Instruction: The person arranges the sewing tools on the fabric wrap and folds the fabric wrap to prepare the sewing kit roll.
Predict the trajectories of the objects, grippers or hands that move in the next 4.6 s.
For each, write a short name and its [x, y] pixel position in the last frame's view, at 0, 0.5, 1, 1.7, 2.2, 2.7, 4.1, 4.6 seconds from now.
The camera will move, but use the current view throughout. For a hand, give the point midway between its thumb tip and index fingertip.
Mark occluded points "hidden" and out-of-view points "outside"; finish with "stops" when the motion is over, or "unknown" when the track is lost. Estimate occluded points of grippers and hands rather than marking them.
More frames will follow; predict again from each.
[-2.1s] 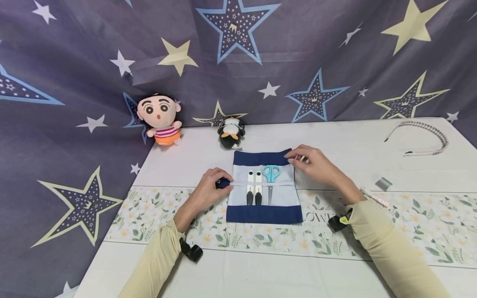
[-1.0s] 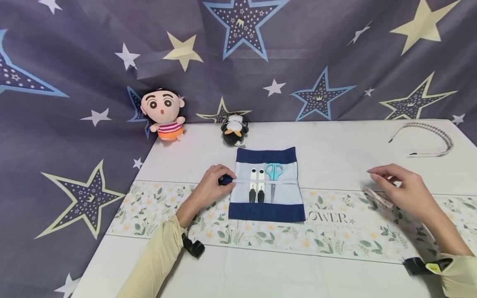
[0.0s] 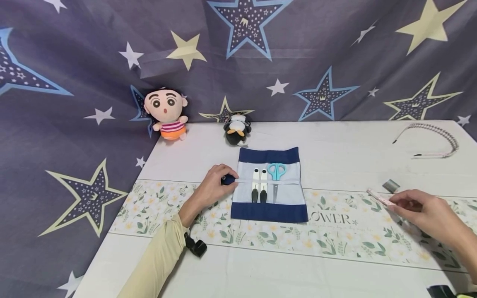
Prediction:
slim pink and white sewing tool: [382, 199] [381, 198] [381, 197] [376, 194] [359, 185] [331, 173] [268, 159] [256, 167]
right hand: [383, 204] [383, 204] [382, 200] [378, 190] [362, 182] [334, 170] [270, 153] [255, 159]

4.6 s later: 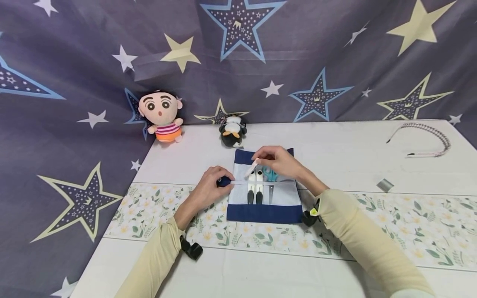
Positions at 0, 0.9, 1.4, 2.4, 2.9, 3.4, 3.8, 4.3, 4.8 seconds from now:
slim pink and white sewing tool: [251, 168] [242, 171] [242, 171] [240, 173] [239, 174] [239, 177] [238, 179] stops
right hand: [250, 160] [240, 163] [238, 164] [235, 164] [234, 167] [233, 169] [232, 172] stops

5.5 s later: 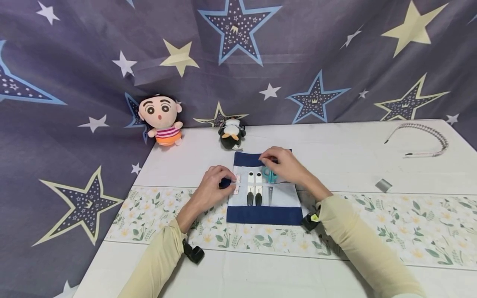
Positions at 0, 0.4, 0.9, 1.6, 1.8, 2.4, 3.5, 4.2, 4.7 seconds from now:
small gray thread spool: [383, 185] [383, 185] [383, 185] [384, 184] [385, 184] [375, 180] [305, 172] [290, 174] [287, 176]
left hand: [232, 183] [249, 182] [269, 184] [273, 185] stops
right hand: [256, 160] [302, 156] [363, 162] [380, 185] [381, 186] [371, 180] [303, 170] [287, 172] [282, 174]

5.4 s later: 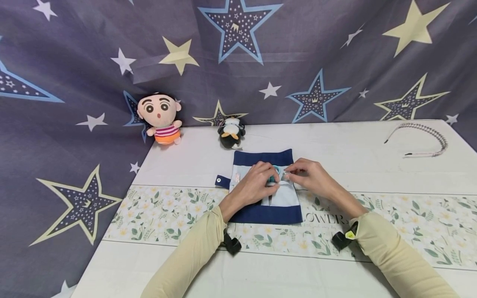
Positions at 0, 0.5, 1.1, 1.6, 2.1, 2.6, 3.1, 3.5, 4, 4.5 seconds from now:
left hand: [273, 183] [274, 183] [274, 183] [274, 183] [274, 184] [274, 184] [274, 184] [271, 185] [240, 196] [222, 215]
right hand: [280, 174] [280, 174] [279, 173] [280, 175] [280, 177] [279, 179] [279, 179] [280, 174] [287, 155] [287, 149]

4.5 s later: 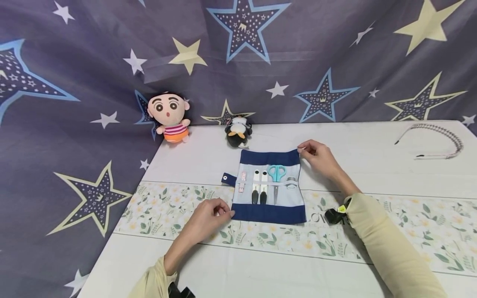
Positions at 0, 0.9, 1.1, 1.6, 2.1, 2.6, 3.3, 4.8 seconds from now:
navy and light blue fabric wrap: [268, 186] [268, 187] [269, 187] [273, 188] [282, 182] [290, 178] stops
slim pink and white sewing tool: [242, 182] [242, 182] [243, 182] [250, 176] [266, 162] [283, 158] [289, 157] [289, 157]
small gray thread spool: [291, 183] [291, 183] [292, 185] [296, 193] [297, 196] [294, 197] [291, 198] [291, 196]
left hand: [227, 213] [229, 217] [228, 216] [226, 201] [234, 173] [246, 157] [252, 152] [249, 200]
right hand: [294, 149] [290, 149] [291, 150] [308, 161] [324, 178] [330, 197] [326, 207] [323, 205]

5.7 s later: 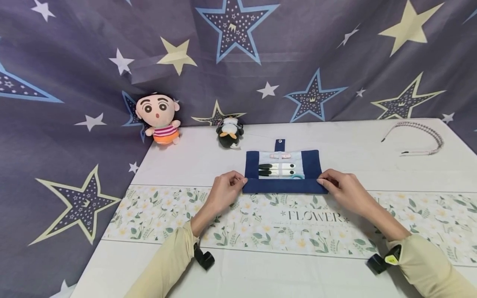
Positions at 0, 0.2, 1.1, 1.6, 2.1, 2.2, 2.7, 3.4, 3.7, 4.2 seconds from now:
left hand: [242, 180] [243, 179] [248, 188] [245, 186] [242, 181] [242, 179] [244, 169] stops
right hand: [313, 181] [312, 180] [309, 190] [312, 187] [313, 182] [313, 179] [310, 167] stops

